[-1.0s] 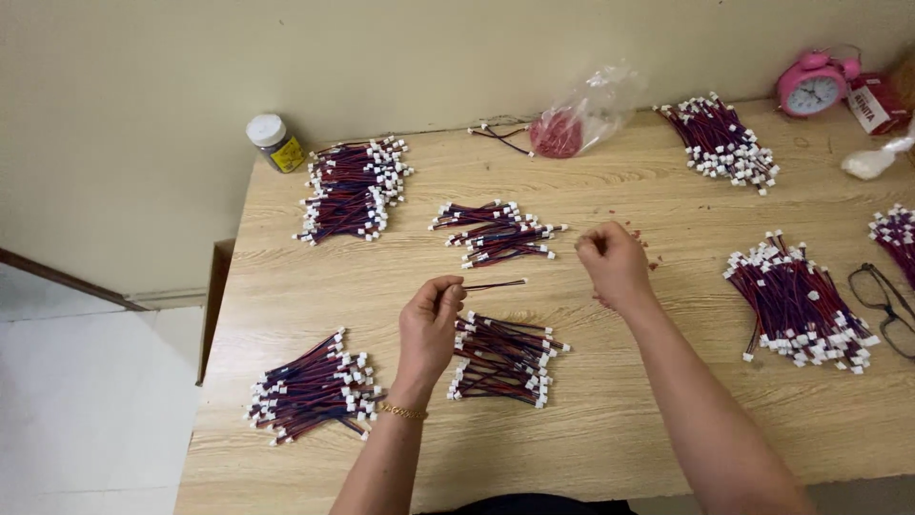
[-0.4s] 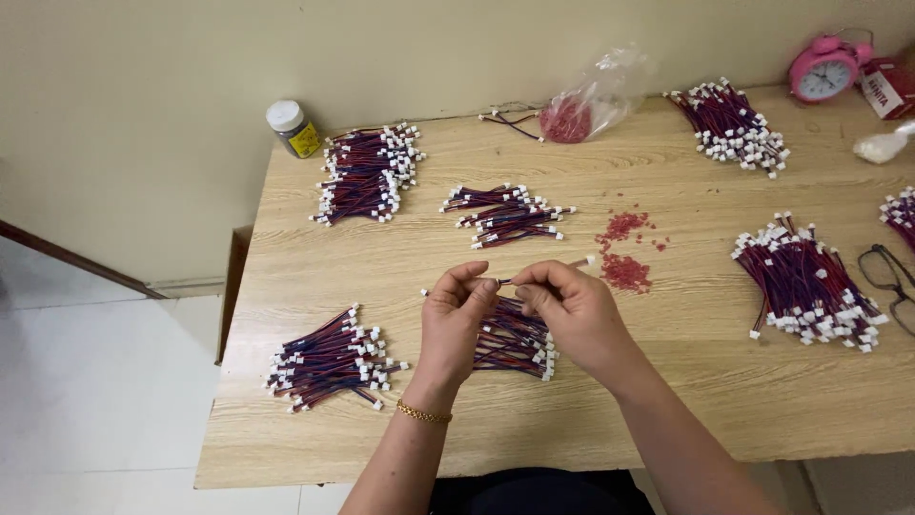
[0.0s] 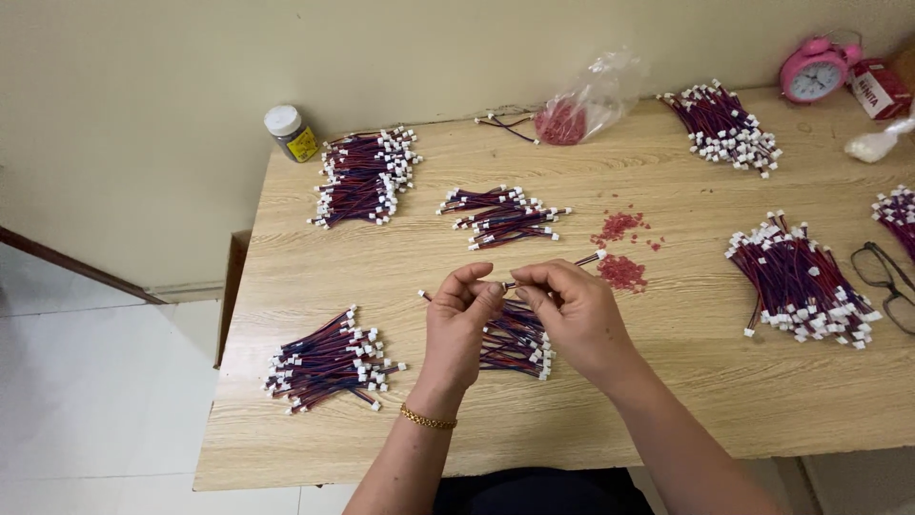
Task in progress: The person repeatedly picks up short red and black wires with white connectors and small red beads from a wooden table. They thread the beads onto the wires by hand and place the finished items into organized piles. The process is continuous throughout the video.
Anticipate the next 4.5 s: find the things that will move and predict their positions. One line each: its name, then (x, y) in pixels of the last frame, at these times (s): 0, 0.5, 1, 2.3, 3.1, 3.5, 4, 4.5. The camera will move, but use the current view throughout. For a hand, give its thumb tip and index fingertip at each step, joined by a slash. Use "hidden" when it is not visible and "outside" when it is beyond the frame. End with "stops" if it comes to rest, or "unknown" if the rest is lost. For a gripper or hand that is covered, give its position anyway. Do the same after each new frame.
short red and black wire with white connectors: (510, 283) (508, 292) (495, 294) (507, 293) (507, 293) (507, 293) (507, 293) hidden
short red and black wire with white connectors: hidden hidden hidden (498, 241) (493, 249) (471, 255) (488, 254) (498, 267)
left hand: (498, 284)/(489, 268) (502, 292)/(492, 271) (493, 293)/(487, 271) (477, 248)/(475, 242) (471, 248)/(470, 244) (468, 255)/(468, 248) (482, 255)/(484, 250) (490, 272)/(484, 255)
right hand: (518, 288)/(512, 277) (508, 292)/(513, 287) (494, 297)/(495, 289) (614, 253)/(614, 246) (584, 261)/(588, 258) (584, 256)/(587, 254) (540, 272)/(539, 254) (513, 279)/(511, 265)

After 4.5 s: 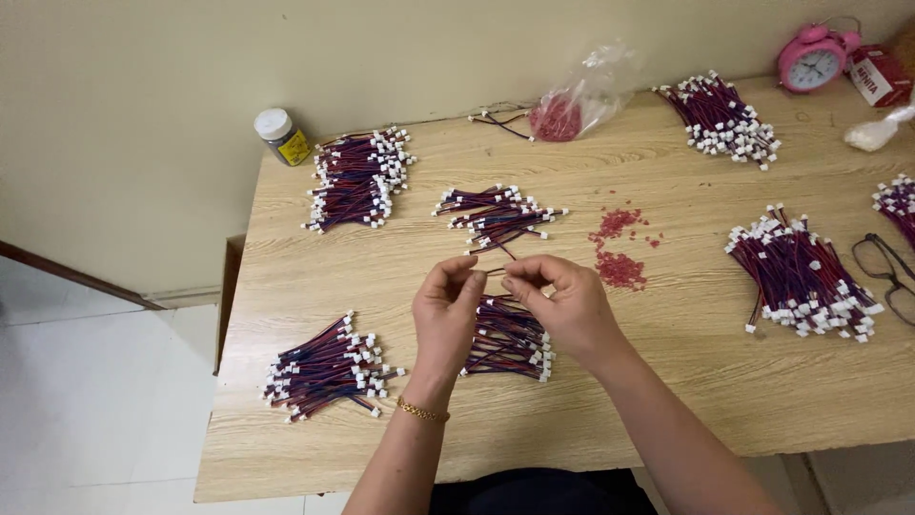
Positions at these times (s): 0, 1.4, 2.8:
short red and black wire with white connectors: (492, 270) (497, 298) (496, 295)
left hand: (484, 276)/(477, 258) (493, 297)/(485, 271) (471, 259)/(461, 251)
right hand: (506, 283)/(505, 269) (503, 306)/(501, 296) (512, 270)/(523, 260)

